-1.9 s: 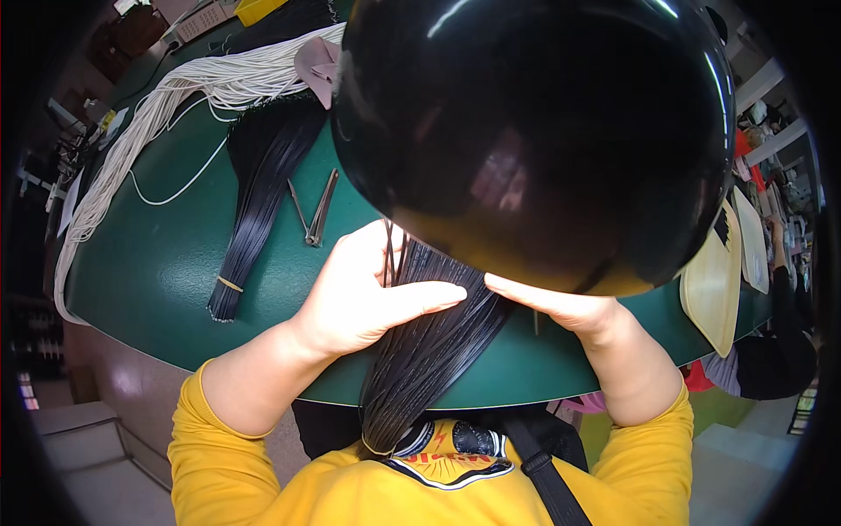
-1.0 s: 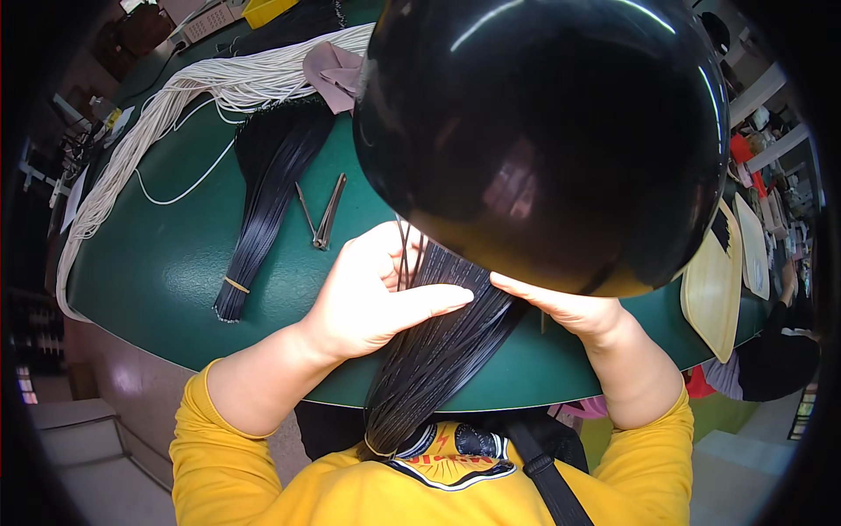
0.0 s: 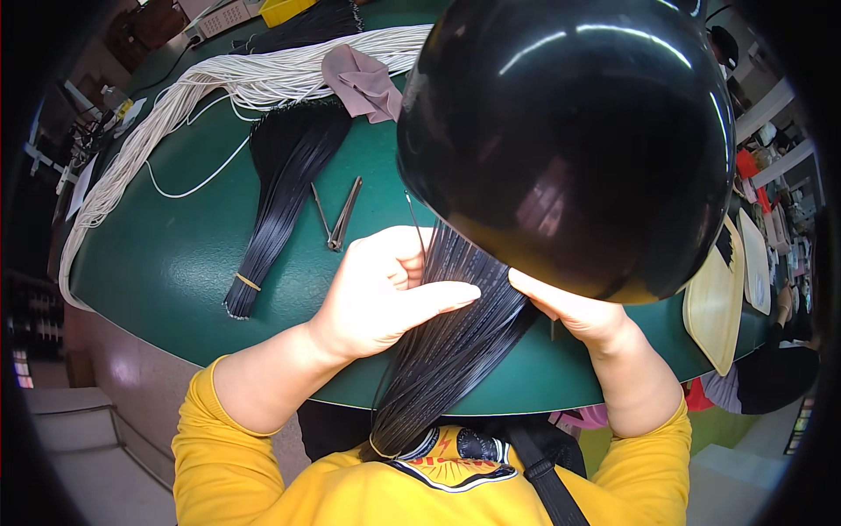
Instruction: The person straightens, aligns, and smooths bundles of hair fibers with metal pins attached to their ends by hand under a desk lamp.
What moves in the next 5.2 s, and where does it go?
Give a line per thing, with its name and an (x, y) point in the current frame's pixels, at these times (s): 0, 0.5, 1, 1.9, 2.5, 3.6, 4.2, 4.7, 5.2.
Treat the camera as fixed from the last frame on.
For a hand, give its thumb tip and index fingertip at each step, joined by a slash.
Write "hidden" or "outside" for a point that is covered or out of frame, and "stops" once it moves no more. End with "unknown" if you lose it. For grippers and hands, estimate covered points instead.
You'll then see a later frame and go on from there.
banded bundle of black strands with metal tips: (449, 329) (453, 326) (461, 327) (437, 326) (353, 392) (260, 227) (310, 29) stops
banded bundle of black strands with metal tips: (280, 197) (280, 197) (280, 197) (280, 197) (280, 197) (280, 197) (280, 197) (270, 199) (175, 297)
flat metal tweezers: (553, 327) (553, 324) (555, 321) (547, 291) (562, 273) (568, 290) (562, 290) (557, 289) (565, 286)
left hand: (468, 302)/(474, 267) (463, 286)/(448, 269) (467, 282)/(459, 266) (442, 443)/(395, 343) (332, 474)/(323, 436) (178, 286)/(175, 262) (277, 57)/(261, 40) (298, 264)/(259, 215) (198, 305)/(237, 250)
right hand: (518, 289)/(514, 257) (521, 266)/(521, 280) (520, 272)/(515, 259) (507, 207)/(490, 224) (520, 202)/(503, 217) (528, 221)/(513, 236) (521, 228)/(511, 235) (510, 228)/(500, 240) (511, 224)/(506, 240)

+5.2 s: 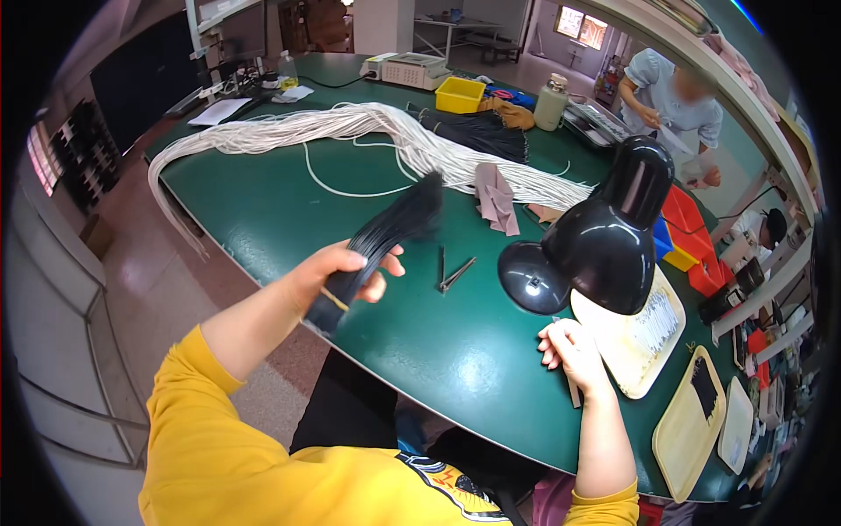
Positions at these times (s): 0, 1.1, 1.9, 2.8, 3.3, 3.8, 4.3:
banded bundle of black strands with metal tips: (374, 243) (308, 351) (294, 348) (487, 339) (482, 343) (489, 343) (492, 339)
flat metal tweezers: (572, 381) (570, 381) (474, 303) (552, 370) hidden hidden hidden
left hand: (358, 261)/(395, 250) (311, 387)/(318, 385) (286, 389)/(311, 380) (509, 347)/(514, 352) (517, 339)/(520, 344) (525, 347)/(530, 340) (527, 343)/(537, 329)
right hand: (552, 327)/(544, 338) (555, 323)/(549, 339) (471, 251)/(464, 271) (533, 324)/(531, 314) (541, 341)/(543, 321) unknown

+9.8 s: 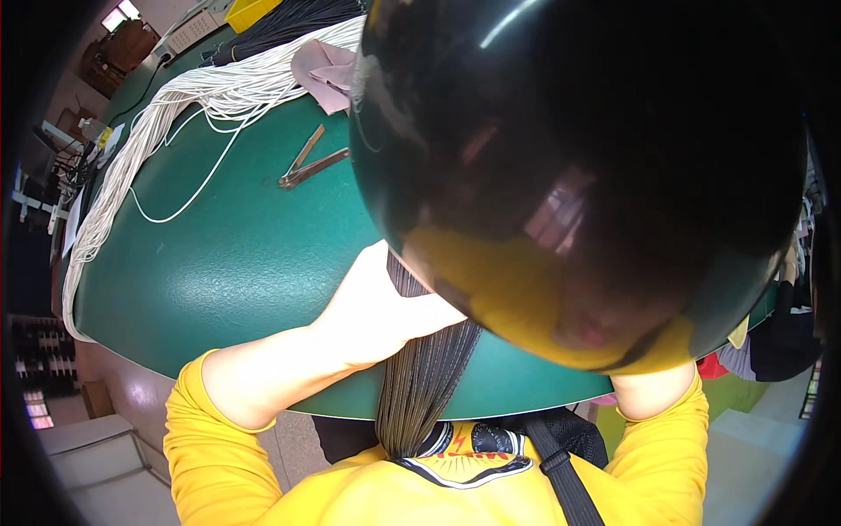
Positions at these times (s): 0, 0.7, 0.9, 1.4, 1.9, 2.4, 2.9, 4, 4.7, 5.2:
left hand: (468, 306)/(467, 266) (474, 306)/(468, 259) (471, 305)/(469, 263) (473, 309)/(472, 275) (485, 310)/(473, 258) (482, 315)/(479, 263) (479, 311)/(471, 250) (466, 313)/(464, 258) (472, 322)/(472, 269) unknown

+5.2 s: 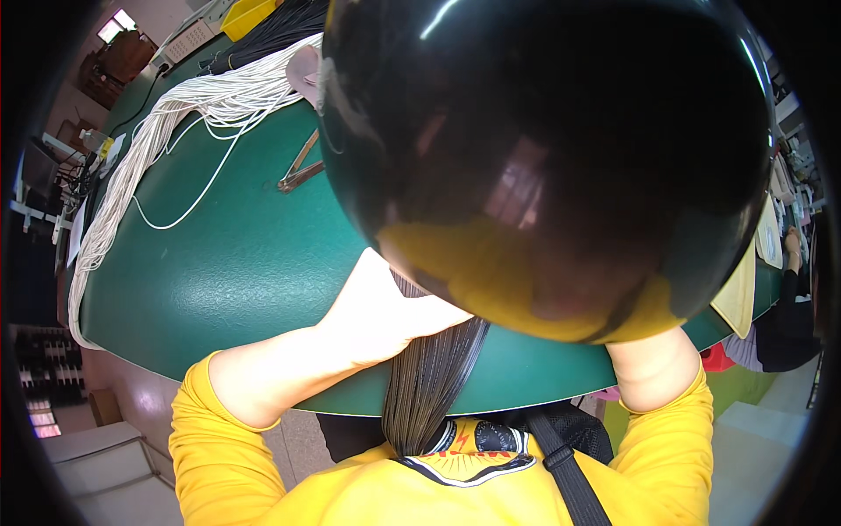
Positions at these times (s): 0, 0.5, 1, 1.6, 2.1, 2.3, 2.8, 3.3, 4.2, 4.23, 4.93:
banded bundle of black strands with metal tips: (435, 343) (437, 343) (441, 342) (445, 343) (455, 335) (451, 342) (452, 343) (443, 335) (418, 342) (422, 340) (395, 328)
flat metal tweezers: hidden hidden hidden hidden (544, 276) (532, 259) (567, 299) (543, 293) (507, 247) (514, 248) (508, 238)

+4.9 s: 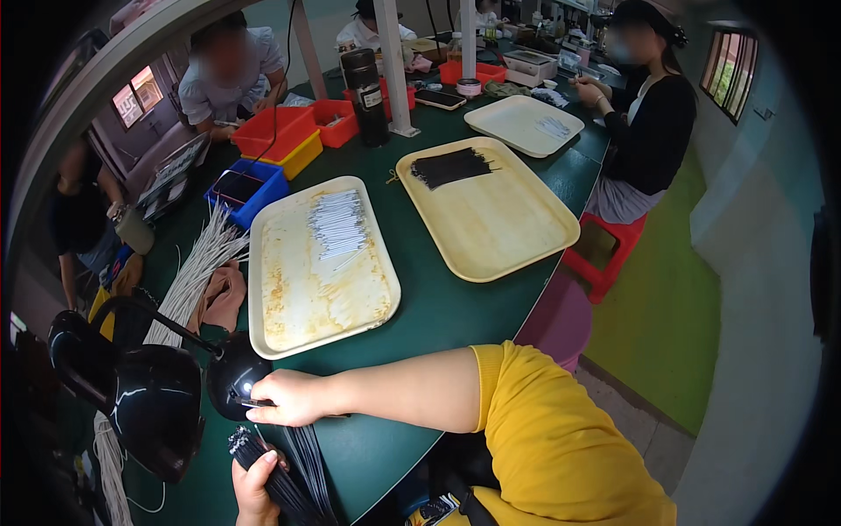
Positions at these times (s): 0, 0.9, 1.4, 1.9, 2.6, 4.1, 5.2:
banded bundle of black strands with metal tips: (292, 492) (296, 489) (315, 490) (315, 487) (298, 479) (316, 472) (268, 492)
left hand: (270, 455)/(267, 445) (272, 449)/(269, 443) (285, 441)/(284, 436) (283, 447)/(280, 442) (276, 442)/(272, 436) (293, 437)/(292, 423) (284, 450)/(283, 435)
right hand: (251, 420)/(269, 411) (439, 211)/(442, 188) (311, 284)/(318, 282) (287, 418)/(284, 397) (281, 406)/(279, 383) (295, 414)/(274, 404) (215, 356)/(178, 355)

